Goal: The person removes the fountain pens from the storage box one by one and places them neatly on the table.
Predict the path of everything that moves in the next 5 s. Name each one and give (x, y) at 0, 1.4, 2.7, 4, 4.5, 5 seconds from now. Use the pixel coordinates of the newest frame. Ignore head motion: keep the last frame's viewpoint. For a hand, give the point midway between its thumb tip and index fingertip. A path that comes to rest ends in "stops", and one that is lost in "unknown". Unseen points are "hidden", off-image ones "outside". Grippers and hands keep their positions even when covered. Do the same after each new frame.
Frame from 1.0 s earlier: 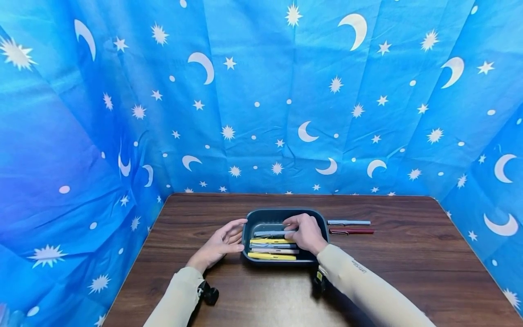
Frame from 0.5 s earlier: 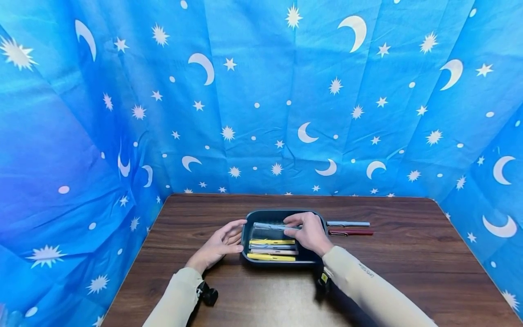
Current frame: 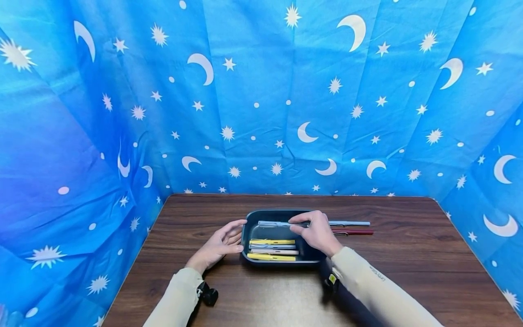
light blue fountain pen: (283, 224) (330, 216) (356, 236) (354, 241) stops
right hand: (277, 223) (327, 217) (352, 235) stops

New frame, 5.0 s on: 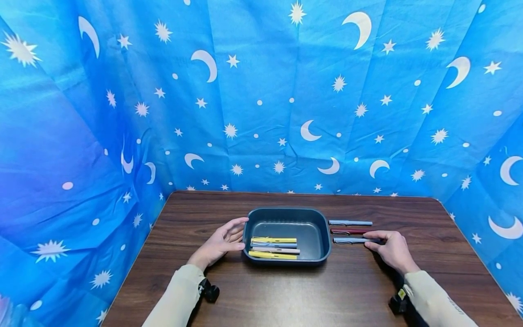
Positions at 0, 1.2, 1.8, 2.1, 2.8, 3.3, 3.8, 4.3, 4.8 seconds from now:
right hand: (351, 237) (356, 225) (346, 205) (334, 202) (295, 203) (279, 210) (271, 219) (269, 227) (270, 230)

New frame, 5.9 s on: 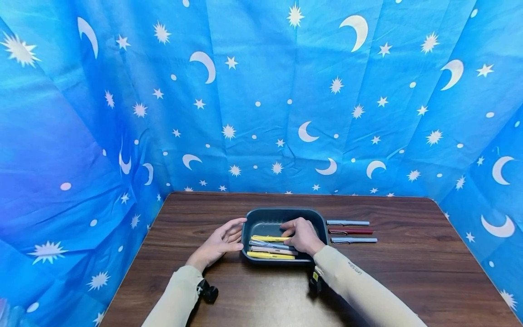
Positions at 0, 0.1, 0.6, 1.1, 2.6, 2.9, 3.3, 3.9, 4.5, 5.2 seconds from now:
yellow fountain pen: (273, 239) (273, 239) (273, 239) (274, 235) (278, 234) (279, 232) (281, 231) (284, 227) (289, 225) (308, 222)
right hand: (270, 233) (270, 233) (270, 229) (270, 229) (273, 229) (275, 227) (276, 225) (281, 223) (286, 221) (306, 219)

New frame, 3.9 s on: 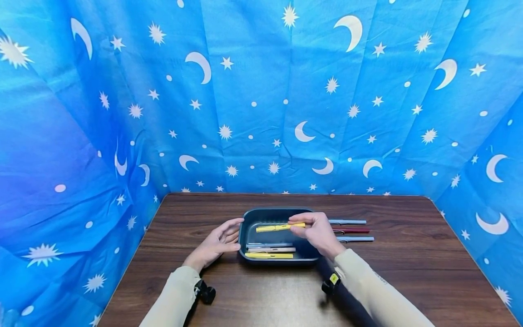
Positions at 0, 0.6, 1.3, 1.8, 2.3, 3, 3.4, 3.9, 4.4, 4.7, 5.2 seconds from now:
yellow fountain pen: (281, 227) (285, 225) (304, 221) (326, 222) (345, 227) (356, 239) (355, 245) (354, 249) stops
right hand: (278, 222) (283, 221) (303, 218) (324, 219) (343, 224) (354, 235) (352, 241) (350, 244) stops

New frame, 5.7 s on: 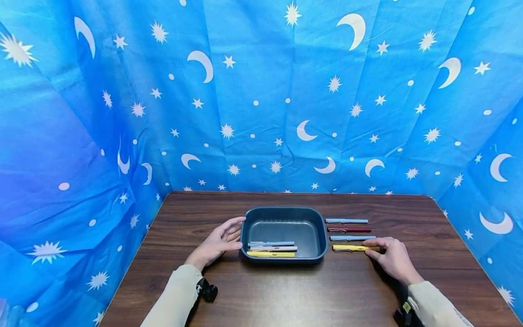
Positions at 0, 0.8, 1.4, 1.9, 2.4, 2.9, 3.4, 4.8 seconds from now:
right hand: (351, 245) (351, 244) (351, 243) (350, 243) (352, 237) (348, 216) (321, 204) (268, 223)

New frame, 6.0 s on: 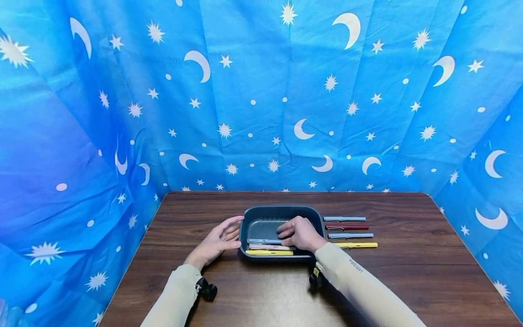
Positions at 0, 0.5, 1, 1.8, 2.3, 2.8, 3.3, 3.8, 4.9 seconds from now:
light blue fountain pen: (270, 242) (270, 241) (272, 237) (277, 226) (289, 225) (305, 225) (327, 227) (346, 233) (357, 256)
right hand: (268, 235) (268, 234) (268, 230) (275, 222) (286, 220) (302, 220) (326, 223) (344, 229) (353, 250)

